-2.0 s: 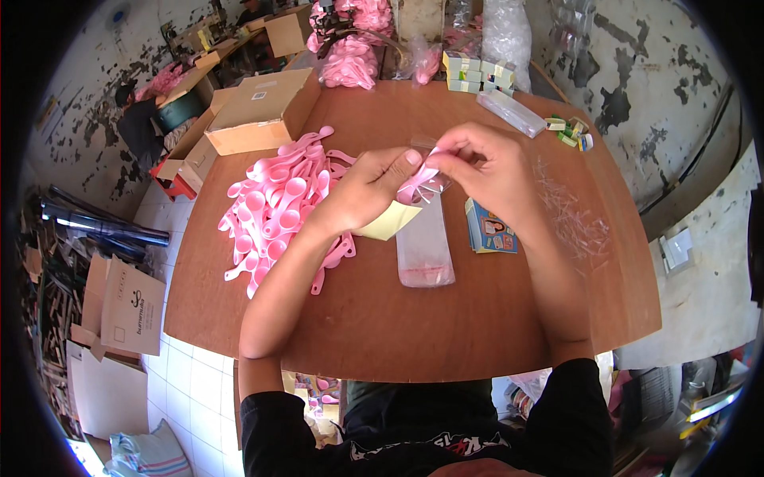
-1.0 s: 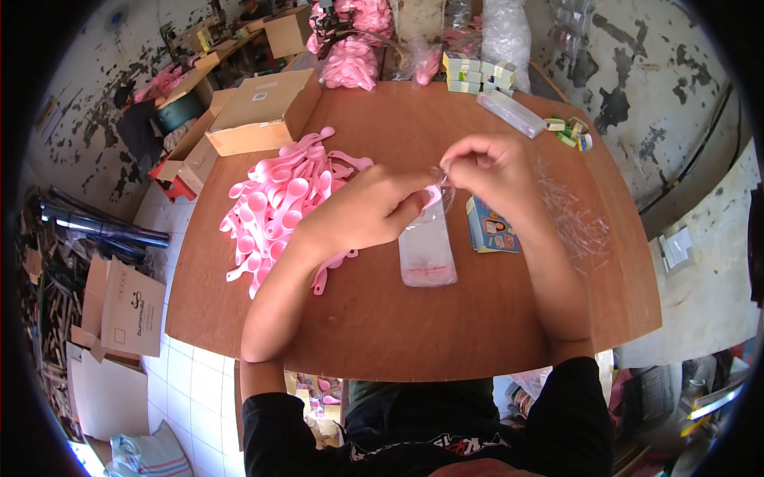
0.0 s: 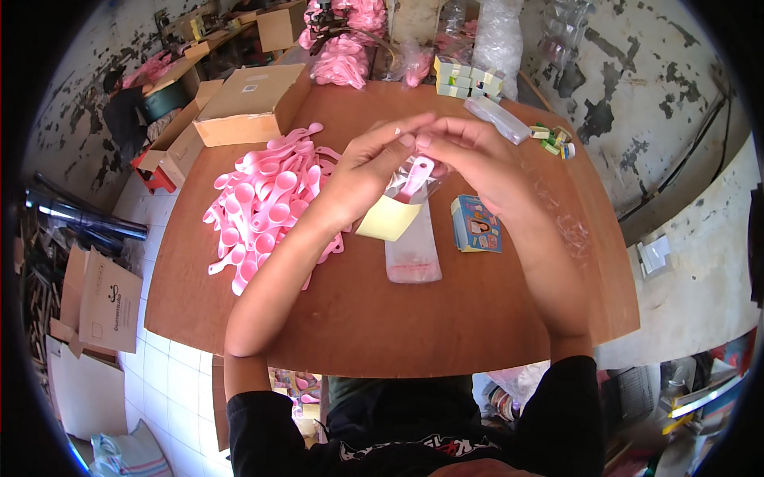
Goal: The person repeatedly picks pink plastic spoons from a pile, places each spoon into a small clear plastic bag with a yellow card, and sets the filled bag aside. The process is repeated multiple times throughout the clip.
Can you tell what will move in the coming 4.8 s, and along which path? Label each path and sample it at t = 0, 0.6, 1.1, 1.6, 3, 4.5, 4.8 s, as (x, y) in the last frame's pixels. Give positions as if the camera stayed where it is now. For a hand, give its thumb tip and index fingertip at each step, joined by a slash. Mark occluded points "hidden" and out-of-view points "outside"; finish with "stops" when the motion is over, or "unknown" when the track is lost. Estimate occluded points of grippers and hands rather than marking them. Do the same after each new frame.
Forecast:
clear plastic bag: (403, 191) (434, 167) (417, 163) (415, 192) hidden hidden hidden
yellow-backed card: (388, 219) (427, 194) (413, 195) (416, 209) hidden hidden hidden
pink plastic spoon: (414, 180) (435, 169) (422, 158) (421, 158) hidden hidden hidden
clear plastic bag: hidden hidden hidden hidden (408, 229) (423, 143) (418, 147)
yellow-backed card: (479, 224) (479, 224) (479, 224) (479, 224) (479, 224) (484, 222) (504, 118)
left hand: (412, 136)/(424, 119) (428, 179)/(429, 148) (413, 147)/(414, 132) (395, 141)/(403, 134) (298, 421)/(299, 404) (421, 148)/(421, 127) (423, 155)/(424, 138)
right hand: (427, 135)/(414, 139) (453, 132)/(449, 106) (431, 150)/(425, 142) (444, 147)/(435, 138) (415, 242)/(416, 227) (497, 244)/(493, 231) (531, 127)/(523, 123)

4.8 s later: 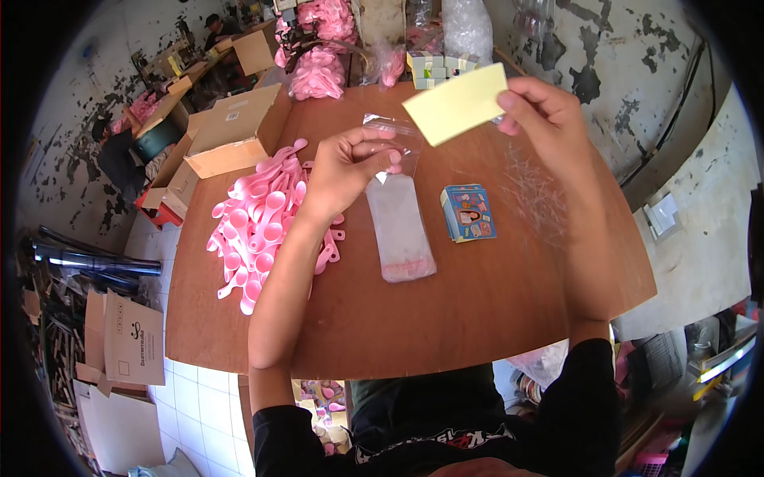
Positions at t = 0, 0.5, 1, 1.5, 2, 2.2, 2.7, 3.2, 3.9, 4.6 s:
clear plastic bag: (392, 148) (388, 179) (399, 191) (369, 155) (272, 137) (279, 134) (335, 146) (398, 186) (403, 177) (399, 213)
yellow-backed card: (456, 104) (407, 148) (396, 195) (348, 214) (272, 177) (274, 177) (321, 197) (390, 223) (397, 205) (359, 247)
pink plastic spoon: hidden hidden hidden hidden hidden hidden (374, 124) (406, 129) (412, 149) (404, 201)
left hand: (395, 155)/(393, 139) (406, 168)/(408, 150) (410, 161)/(420, 155) (378, 164)/(378, 126) (293, 121)/(274, 93) (298, 120)/(277, 91) (356, 149)/(345, 116) (422, 190)/(419, 163) (402, 150)/(423, 152) (395, 194)/(399, 188)
right hand: (492, 106)/(486, 104) (444, 134)/(441, 124) (423, 172)/(416, 161) (403, 139)/(398, 131) (333, 173)/(329, 171) (333, 179)/(328, 174) (382, 136)/(384, 133) (406, 147)/(395, 135) (419, 129)/(417, 118) (419, 167)/(414, 163)

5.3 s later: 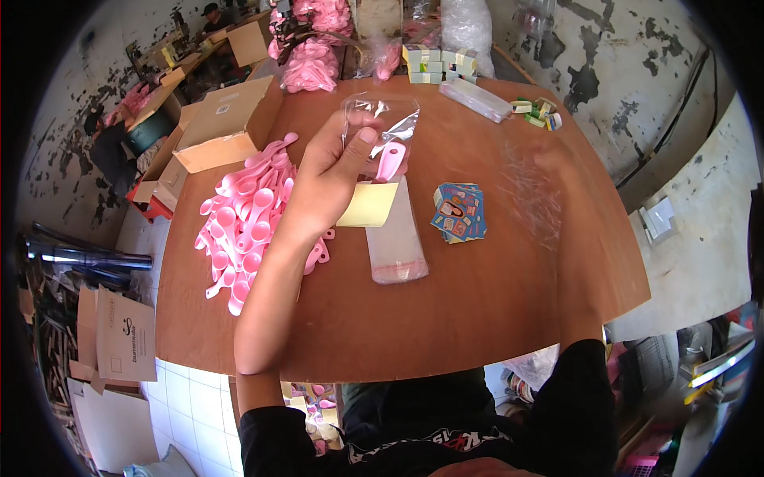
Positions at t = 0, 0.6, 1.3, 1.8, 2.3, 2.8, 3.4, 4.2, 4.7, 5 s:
clear plastic bag: (380, 161) (393, 130) (389, 153) (388, 184) (382, 191) (320, 264) hidden hidden hidden hidden
yellow-backed card: (368, 205) (393, 169) (391, 188) (388, 199) (380, 206) (318, 277) hidden hidden hidden hidden
pink plastic spoon: (389, 163) (416, 132) (404, 142) (405, 147) (400, 155) (338, 227) hidden hidden hidden hidden
clear plastic bag: hidden hidden hidden hidden hidden (390, 231) (390, 231) (401, 213) (391, 159) (384, 150)
yellow-backed card: hidden hidden hidden hidden hidden (471, 219) (471, 219) (471, 219) (455, 213) (459, 191)
left hand: (373, 130)/(384, 127) (382, 136)/(369, 108) (397, 154)/(388, 125) (360, 141)/(371, 129) (352, 154)/(361, 150) (300, 286)/(289, 232) (304, 434)/(312, 410) (398, 213)/(399, 172) (392, 163)/(388, 137) (381, 156)/(380, 135)
right hand: (547, 140)/(541, 135) (403, 109)/(398, 102) (410, 129)/(401, 123) (423, 138)/(409, 132) (416, 156)/(408, 146) (404, 178)/(394, 141) (396, 252)/(396, 243) (412, 213)/(412, 208) (463, 232)/(464, 215) (481, 179)/(480, 170)

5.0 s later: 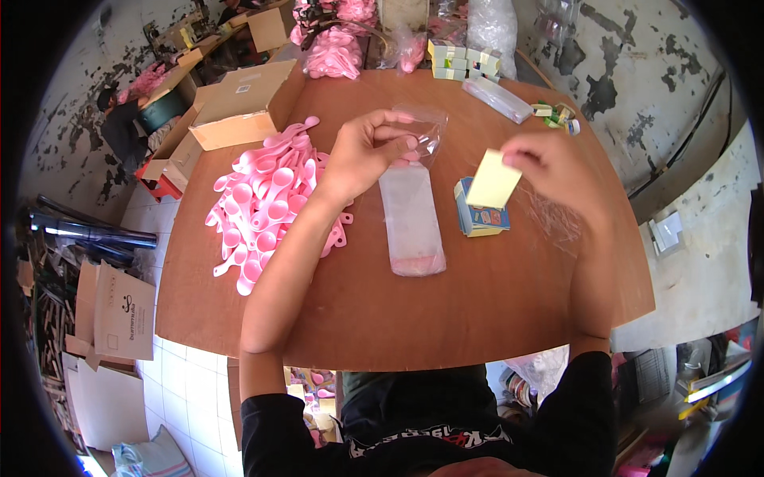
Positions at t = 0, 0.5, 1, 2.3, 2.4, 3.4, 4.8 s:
clear plastic bag: (418, 136) (410, 138) (414, 172) (341, 124) (350, 130) (422, 163) (412, 147)
yellow-backed card: (493, 180) (447, 123) (414, 177) (318, 170) (329, 180) (416, 183) (409, 167)
pink plastic spoon: hidden hidden hidden (368, 205) (392, 158) (432, 140) (427, 146)
left hand: (412, 142)/(412, 122) (425, 148)/(428, 124) (425, 142)/(434, 129) (368, 119)/(361, 90) (379, 130)/(375, 100) (417, 131)/(430, 145) (402, 117)/(410, 120)
right hand: (508, 174)/(507, 166) (474, 102)/(471, 95) (436, 154)/(429, 142) (358, 205)/(363, 199) (387, 171)/(394, 169) (439, 113)/(437, 112) (545, 147)/(545, 145)

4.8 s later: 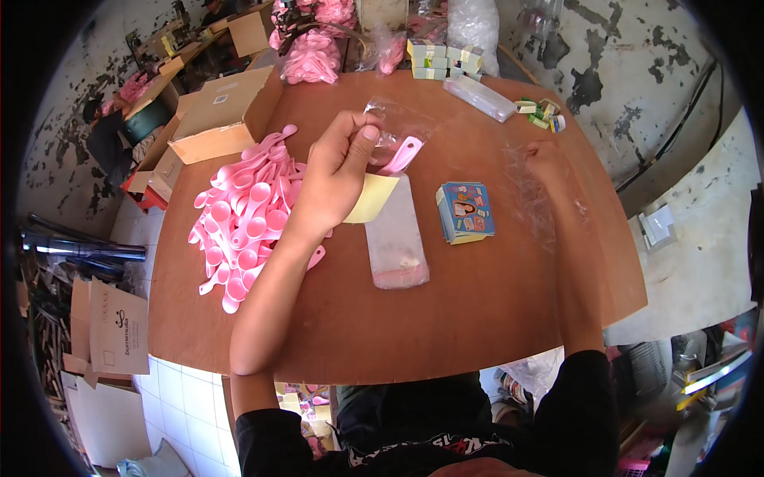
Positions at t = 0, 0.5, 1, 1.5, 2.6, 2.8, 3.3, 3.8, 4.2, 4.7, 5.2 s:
clear plastic bag: (384, 161) (400, 165) (395, 159) (390, 154) (386, 185) (374, 184) (231, 416) hidden hidden hidden hidden
yellow-backed card: (371, 198) (394, 195) (396, 193) (392, 185) (385, 197) (375, 196) (228, 422) hidden hidden hidden hidden
pink plastic spoon: (401, 157) (422, 164) (409, 157) (403, 141) (401, 141) (396, 137) (252, 406) hidden hidden hidden hidden
clear plastic bag: hidden hidden hidden hidden hidden hidden (391, 233) (391, 233) (395, 242) (398, 155) (387, 138)
yellow-backed card: (468, 210) (468, 210) (468, 210) (468, 210) (468, 210) (468, 210) (468, 210) (468, 210) (468, 210) (468, 210) (467, 135)
left hand: (374, 128)/(383, 131) (388, 138)/(388, 121) (409, 175)/(398, 127) (377, 134)/(384, 136) (341, 140)/(360, 141) (366, 162)/(362, 135) (232, 414)/(234, 395) (330, 433)/(336, 425) (377, 258)/(359, 249) (397, 159)/(392, 149) (390, 139)/(387, 119)
right hand: (529, 146)/(528, 144) (405, 119)/(398, 114) (414, 128)/(404, 98) (412, 132)/(405, 129) (421, 144)/(402, 141) (401, 171)/(395, 143) (396, 170)/(390, 157) (410, 249)/(408, 243) (410, 226)/(402, 225) (462, 217)/(461, 203) (499, 145)/(496, 135)

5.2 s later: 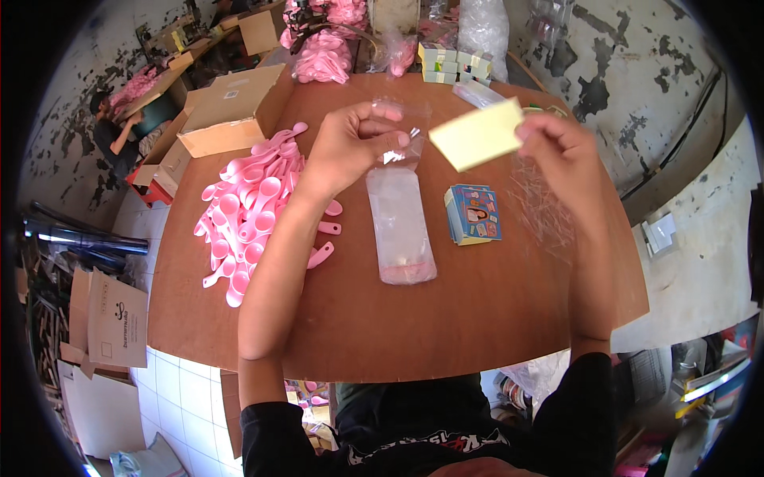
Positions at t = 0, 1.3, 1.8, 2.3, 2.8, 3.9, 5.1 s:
clear plastic bag: (399, 136) (401, 192) (319, 114) (324, 120) (386, 157) (409, 183) (405, 151)
yellow-backed card: (479, 135) (386, 208) (310, 155) (311, 157) (368, 198) (387, 213) (391, 191)
pink plastic spoon: (320, 205) (320, 205) (320, 205) (349, 190) (477, 82) (425, 175) (419, 149)
left hand: (402, 137)/(399, 118) (430, 151)/(438, 139) (334, 115)/(326, 82) (336, 117)/(331, 85) (399, 171)/(401, 115) (414, 139)/(422, 132) (383, 128)/(403, 96)
right hand: (509, 146)/(506, 137) (424, 188)/(415, 181) (340, 190)/(338, 179) (368, 183)/(361, 172) (479, 80)/(512, 37) (429, 126)/(434, 112) (559, 102)/(550, 95)

